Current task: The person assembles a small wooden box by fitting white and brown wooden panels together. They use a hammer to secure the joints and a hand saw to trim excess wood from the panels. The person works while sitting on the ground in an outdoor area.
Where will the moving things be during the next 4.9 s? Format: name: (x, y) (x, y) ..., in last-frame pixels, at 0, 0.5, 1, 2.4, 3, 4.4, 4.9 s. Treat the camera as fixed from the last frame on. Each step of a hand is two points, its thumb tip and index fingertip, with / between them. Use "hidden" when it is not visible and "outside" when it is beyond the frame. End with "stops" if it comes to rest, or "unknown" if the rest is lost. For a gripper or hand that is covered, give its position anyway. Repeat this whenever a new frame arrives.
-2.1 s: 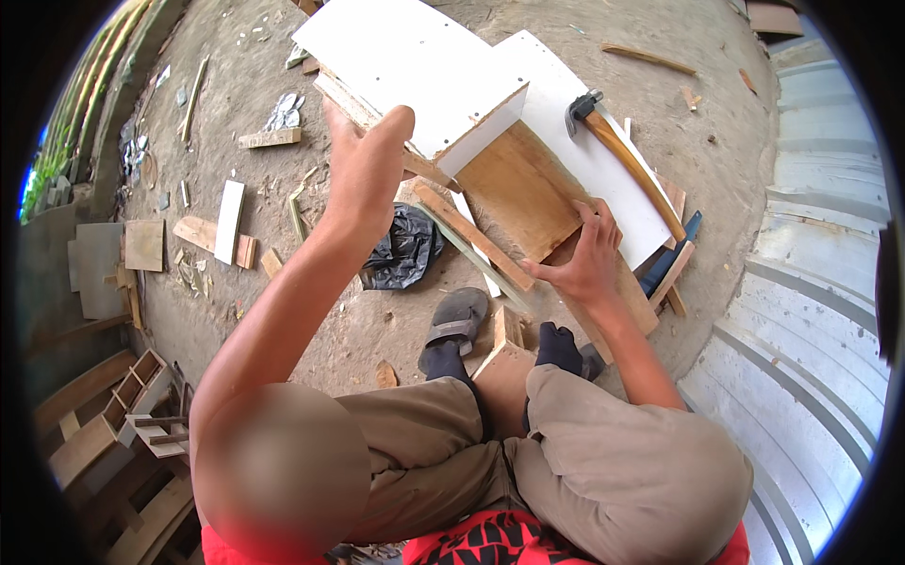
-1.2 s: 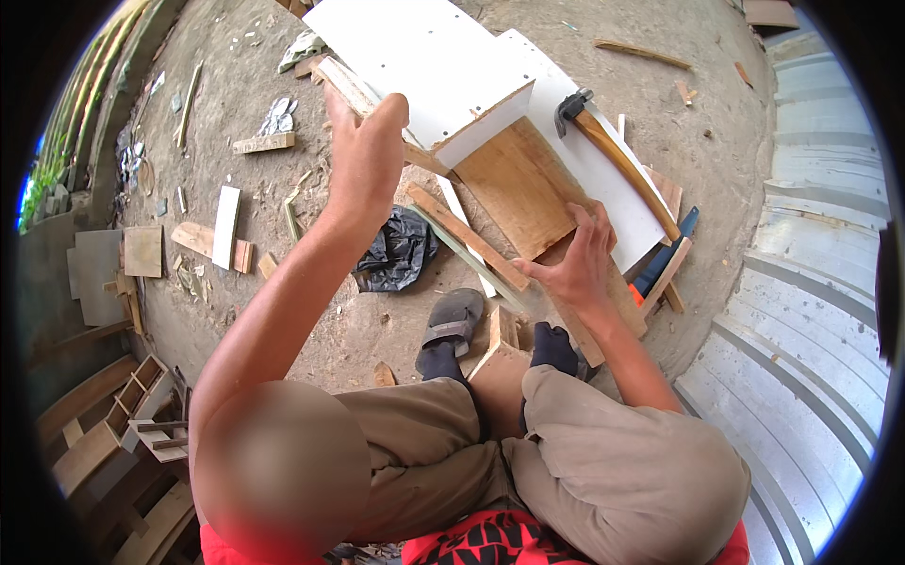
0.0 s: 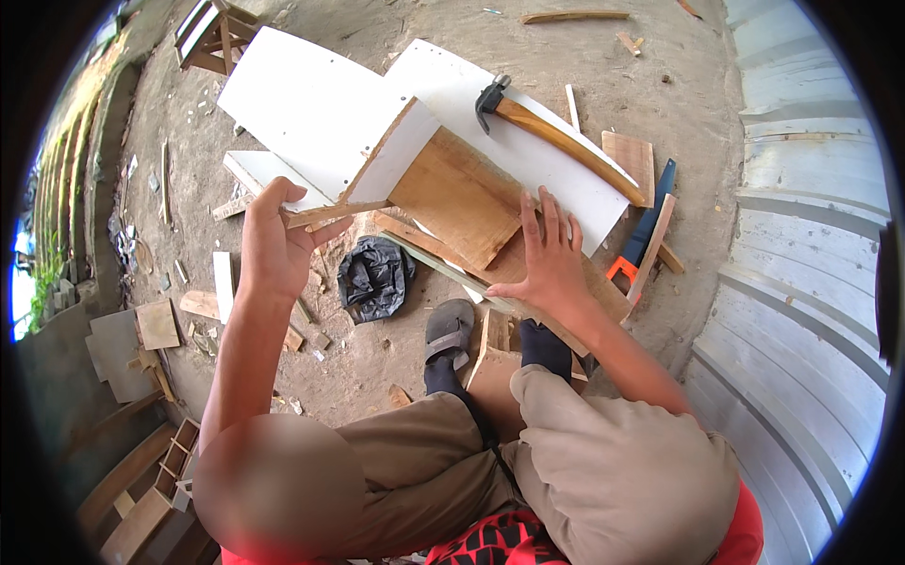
white and brown wooden box assembly: (365, 158) (287, 246) (263, 360) (330, 231) (351, 252) (281, 319) (288, 311)
long brown wooden plank: (512, 254) (463, 205) (448, 225) (480, 184) (504, 197) stops
left hand: (297, 185)/(311, 174) (226, 328)/(233, 289) (263, 420)/(262, 384) (280, 203)/(247, 198) (309, 215)/(301, 210) (290, 379)/(289, 360) (282, 396)/(295, 378)
right hand: (493, 287)/(532, 195) (495, 279)/(530, 198) (413, 423)/(367, 324) (508, 243)/(505, 160) (516, 245)/(531, 164) (357, 369)/(355, 312) (395, 338)/(347, 283)

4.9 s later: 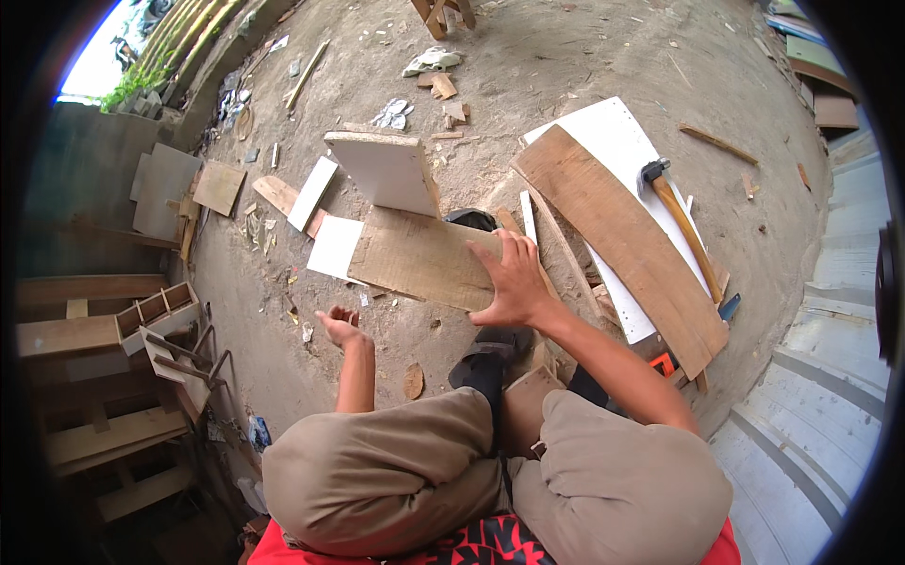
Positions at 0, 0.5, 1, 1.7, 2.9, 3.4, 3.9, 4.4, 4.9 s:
white and brown wooden box assembly: (399, 233) (445, 245) (467, 227) (448, 197) (415, 187) (402, 172) (399, 171) (392, 188) (379, 219)
long brown wooden plank: (629, 243) (629, 243) (608, 216) (554, 273) (503, 260) (479, 246) (464, 250) (479, 269) (498, 282)
left hand: (315, 312)/(337, 303) (425, 270)/(427, 272) (434, 247)/(432, 247) (429, 246)/(433, 242) (421, 237)/(419, 235) (412, 252)/(416, 232) (399, 258)/(393, 233) (375, 274)/(387, 245) (353, 275)/(372, 246)
right hand: (476, 313)/(469, 242) (508, 312)/(508, 249) (603, 271)/(628, 200) (553, 324)/(550, 254) (522, 312)/(507, 240) (544, 323)/(519, 238) (539, 336)/(520, 250) (529, 342)/(508, 262) (522, 343)/(520, 246)

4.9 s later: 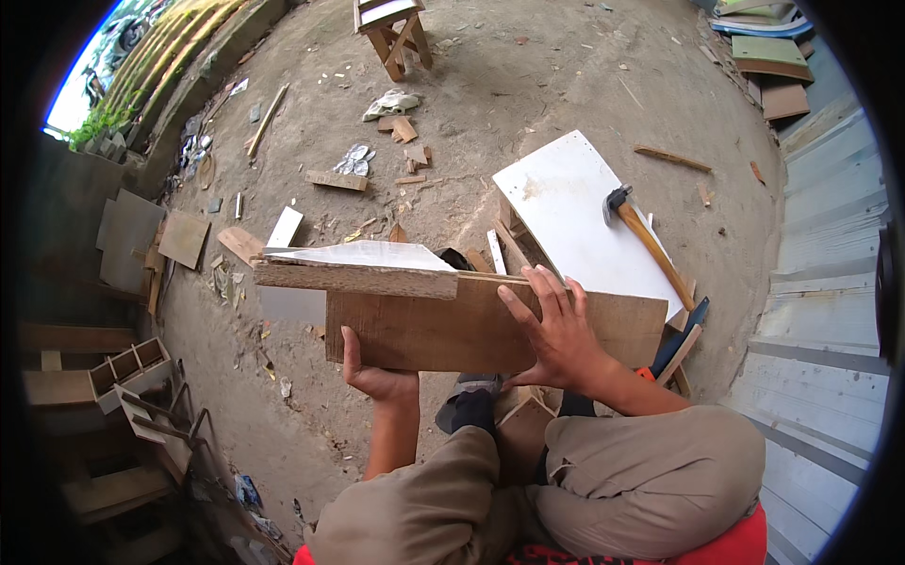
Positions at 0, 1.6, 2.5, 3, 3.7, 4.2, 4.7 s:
white and brown wooden box assembly: (365, 271) (358, 275) (317, 276) (320, 279) (294, 263) (266, 270) (299, 290)
long brown wooden plank: (488, 325) (471, 326) (484, 314) (499, 322) (501, 306) (486, 305) (497, 351)
left hand: (343, 329)/(356, 298) (337, 331)/(345, 302) (306, 337)/(318, 311) (313, 340)/(328, 307) (295, 335)/(310, 303) (285, 347)/(298, 313) (284, 358)/(297, 314)
right hand: (513, 379)/(506, 288) (533, 372)/(550, 273) (674, 417)/(659, 366) (568, 308)/(576, 271) (579, 260)/(604, 253) (551, 267)/(575, 248) (541, 344)/(551, 310)

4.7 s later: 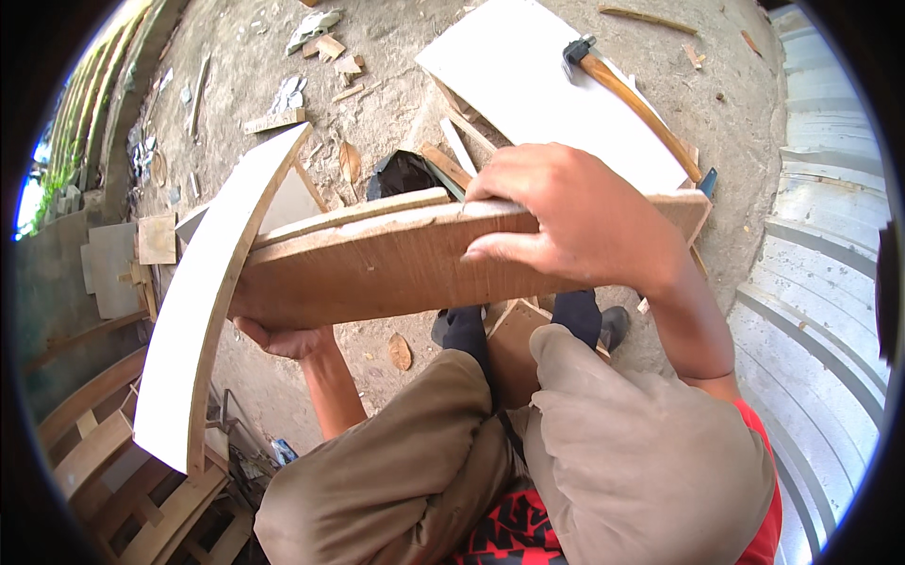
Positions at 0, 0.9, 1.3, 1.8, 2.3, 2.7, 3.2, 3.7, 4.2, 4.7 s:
white and brown wooden box assembly: (233, 254) (255, 251) (260, 258) (262, 271) (257, 269) (260, 271) (251, 273) (258, 253) (229, 216) (235, 190)
long brown wooden plank: (445, 261) (471, 263) (470, 294) (468, 315) (414, 317) (481, 319) (472, 333) (457, 307) (411, 227) (352, 232)
claw hammer with wooden handle: (633, 103) (615, 88) (612, 106) (490, 267) (460, 282) (511, 218) (502, 221) (511, 244) (545, 112) (575, 102)
left hand: (239, 329)/(239, 279) (249, 320)/(253, 271) (252, 320)/(251, 279) (250, 322)/(253, 281) (248, 324)/(249, 280) (251, 320)/(253, 279) (249, 321)/(251, 289) (245, 315)/(253, 269) (255, 278)/(265, 251) (251, 275)/(272, 238)
right hand: (481, 248)/(490, 197) (601, 93)/(617, 81) (559, 47)/(568, 62) (396, 118)/(417, 196) (385, 108)/(365, 208) (454, 72)/(458, 124) (435, 213)/(445, 179) (449, 289)/(456, 222) (516, 127)/(523, 87) (530, 124)/(526, 69)

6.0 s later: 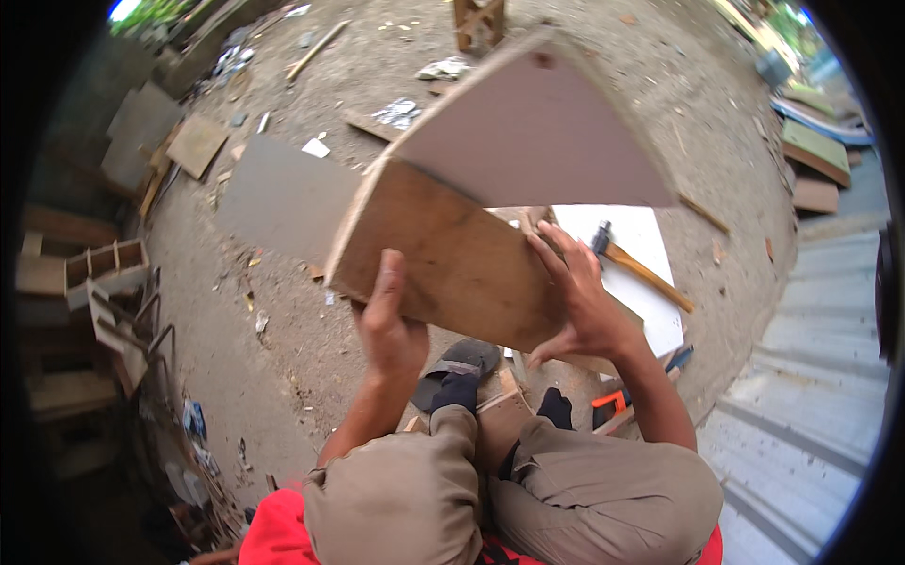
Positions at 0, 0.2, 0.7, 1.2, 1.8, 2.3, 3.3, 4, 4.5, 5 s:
white and brown wooden box assembly: (438, 155) (374, 163) (313, 227) (294, 255) (296, 253) (292, 256) (318, 232) (373, 172) stops
long brown wooden plank: (474, 275) (485, 288) (488, 340) (463, 413) (465, 411) (461, 409) (495, 323) (473, 276) (470, 263) (472, 273)
claw hammer with wooden handle: (639, 268) (643, 268) (649, 253) (573, 363) (571, 354) (576, 348) (628, 290) (659, 310) stops
left hand: (384, 256)/(389, 231) (333, 259)/(352, 231) (282, 285)/(298, 248) (271, 298)/(291, 264) (275, 293)/(298, 258) (268, 296)/(291, 259) (305, 292)/(330, 262) (337, 269)/(361, 235) (352, 261)/(371, 230) (332, 256)/(353, 227)
right hand: (534, 341)/(555, 229) (615, 272)/(638, 237) (644, 269)/(631, 287) (590, 366)/(592, 397) (593, 365)/(581, 393) (600, 367)/(597, 366) (628, 300)/(636, 286) (498, 347)/(509, 219) (500, 331)/(506, 212) (487, 331)/(497, 211)

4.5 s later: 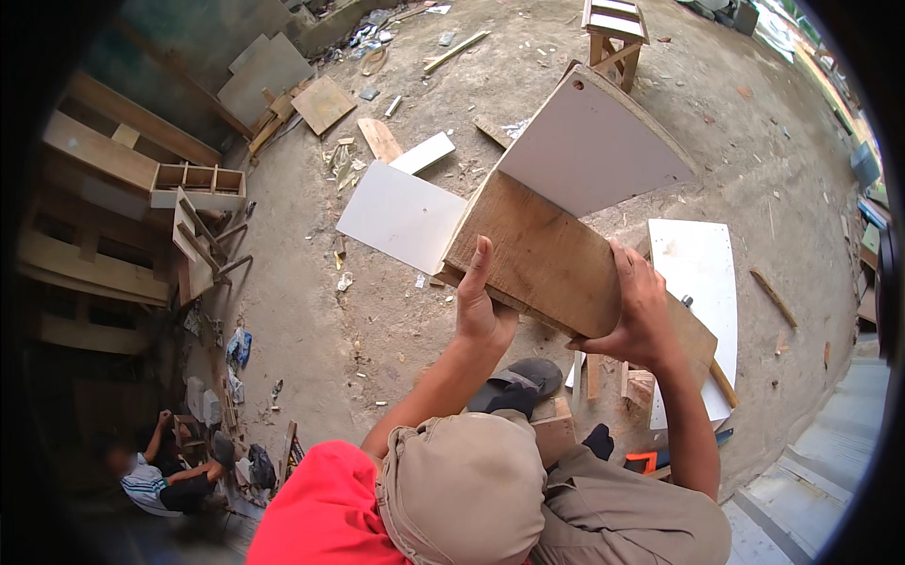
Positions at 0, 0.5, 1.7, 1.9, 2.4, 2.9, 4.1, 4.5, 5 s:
white and brown wooden box assembly: (516, 169) (512, 173) (450, 183) (451, 180) (471, 193) (504, 190) (515, 185) (526, 196) (522, 200)
long brown wooden plank: (577, 275) (576, 285) (572, 293) (575, 293) (592, 298) (610, 280) (636, 292) (638, 302) (641, 299)
left hand: (482, 239)/(497, 223) (465, 229)/(483, 214) (414, 239)/(433, 226) (414, 238)/(432, 229) (422, 246)/(439, 237) (459, 226)/(478, 219) (471, 235)/(488, 233) (483, 245)/(499, 241) (484, 254)/(502, 247)
right hand: (581, 347)/(616, 241) (570, 343)/(608, 239) (584, 355)/(643, 291) (623, 360)/(640, 348) (619, 314)/(596, 304) (645, 290)/(629, 290) (644, 309)/(640, 300) (643, 316)/(640, 307) (638, 317)/(639, 305)

